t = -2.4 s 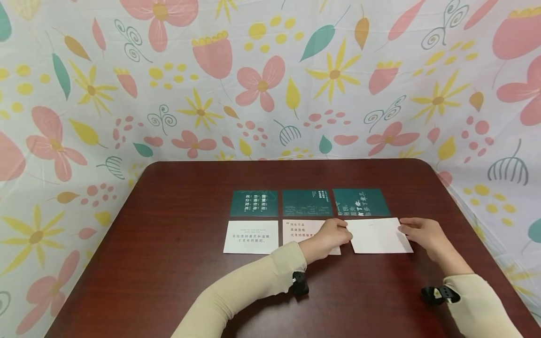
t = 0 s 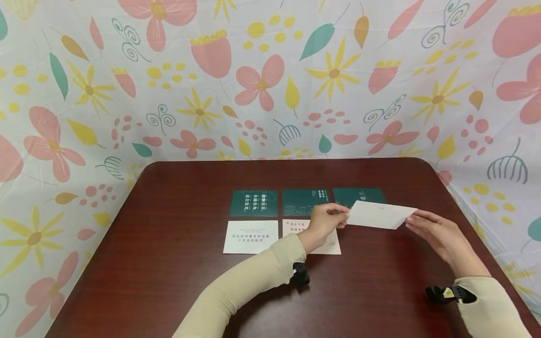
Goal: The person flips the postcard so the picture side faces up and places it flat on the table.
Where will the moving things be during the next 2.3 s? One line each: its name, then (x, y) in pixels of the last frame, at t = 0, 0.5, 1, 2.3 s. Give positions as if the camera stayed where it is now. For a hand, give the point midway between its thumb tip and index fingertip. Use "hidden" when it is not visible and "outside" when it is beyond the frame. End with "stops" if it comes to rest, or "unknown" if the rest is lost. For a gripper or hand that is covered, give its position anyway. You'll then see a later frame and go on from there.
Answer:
white postcard with pale calligraphy: (380, 215) (377, 220) (374, 225) hidden
right hand: (422, 215) (414, 216) (404, 220) unknown

